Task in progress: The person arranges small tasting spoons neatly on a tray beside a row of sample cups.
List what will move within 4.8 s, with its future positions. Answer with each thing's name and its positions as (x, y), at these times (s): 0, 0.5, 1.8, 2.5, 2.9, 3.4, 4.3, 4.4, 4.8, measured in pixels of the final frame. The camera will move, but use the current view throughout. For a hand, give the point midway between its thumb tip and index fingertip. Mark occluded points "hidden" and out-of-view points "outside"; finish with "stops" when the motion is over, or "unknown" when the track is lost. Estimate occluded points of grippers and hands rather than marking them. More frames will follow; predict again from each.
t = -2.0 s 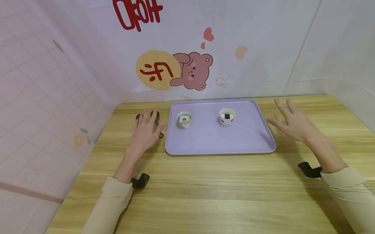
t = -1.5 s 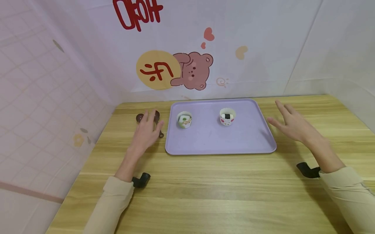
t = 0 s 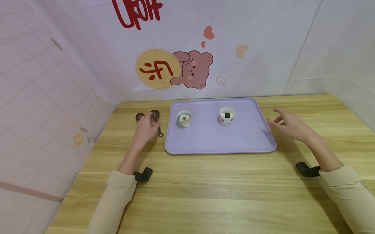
brown plastic spoon: (157, 122) (157, 122) (157, 122) (159, 121) (159, 122) (159, 119) (161, 112) (162, 112) (164, 110)
left hand: (156, 117) (157, 121) (157, 125) (159, 126) (159, 126) (159, 122) (162, 116) (162, 115) (165, 114)
right hand: (273, 116) (272, 119) (269, 129) stops

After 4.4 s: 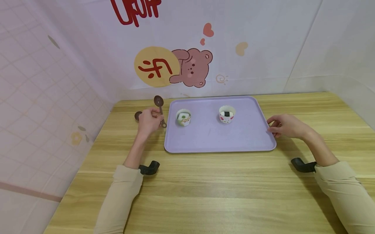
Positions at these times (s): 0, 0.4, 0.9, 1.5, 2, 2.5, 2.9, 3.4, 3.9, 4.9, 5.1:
brown plastic spoon: (161, 110) (163, 109) (168, 106) (172, 104) (175, 103) (179, 102) (182, 101) (186, 103) (190, 104) (197, 106) (198, 107)
left hand: (162, 114) (164, 113) (168, 109) (173, 108) (176, 107) (181, 105) (183, 105) (188, 107) (191, 107) (198, 110) (198, 111)

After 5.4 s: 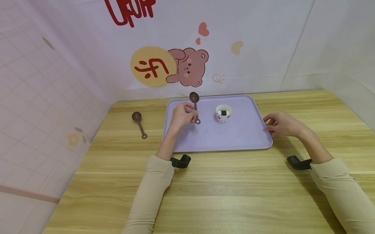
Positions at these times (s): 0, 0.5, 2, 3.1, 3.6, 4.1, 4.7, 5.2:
brown plastic spoon: (196, 107) (198, 109) (205, 114) (203, 117) stops
left hand: (197, 110) (199, 112) (206, 117) (204, 121) (204, 121) (203, 119) (208, 116) (210, 114)

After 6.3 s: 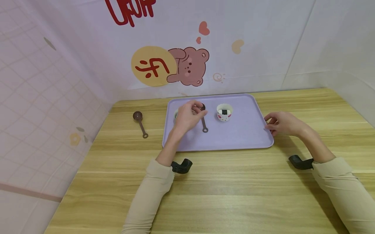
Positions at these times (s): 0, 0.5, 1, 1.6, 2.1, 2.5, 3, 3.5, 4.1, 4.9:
left hand: (205, 109) (199, 108) (192, 106) (185, 107) (179, 109) (173, 110) (166, 113) (160, 114) (150, 116) (141, 118)

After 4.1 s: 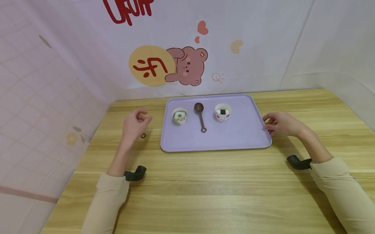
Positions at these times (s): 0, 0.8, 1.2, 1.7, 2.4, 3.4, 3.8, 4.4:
left hand: (148, 115) (139, 118) (135, 119) (134, 121) (136, 124) stops

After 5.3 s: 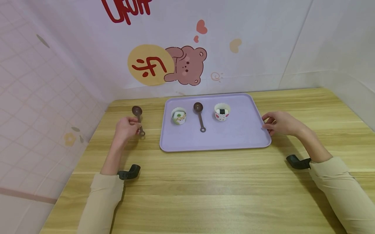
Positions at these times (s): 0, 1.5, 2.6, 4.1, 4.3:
brown plastic spoon: (139, 120) (151, 113) (158, 109) (171, 102) (172, 102)
left hand: (139, 123) (150, 116) (157, 111) (171, 105) (173, 105)

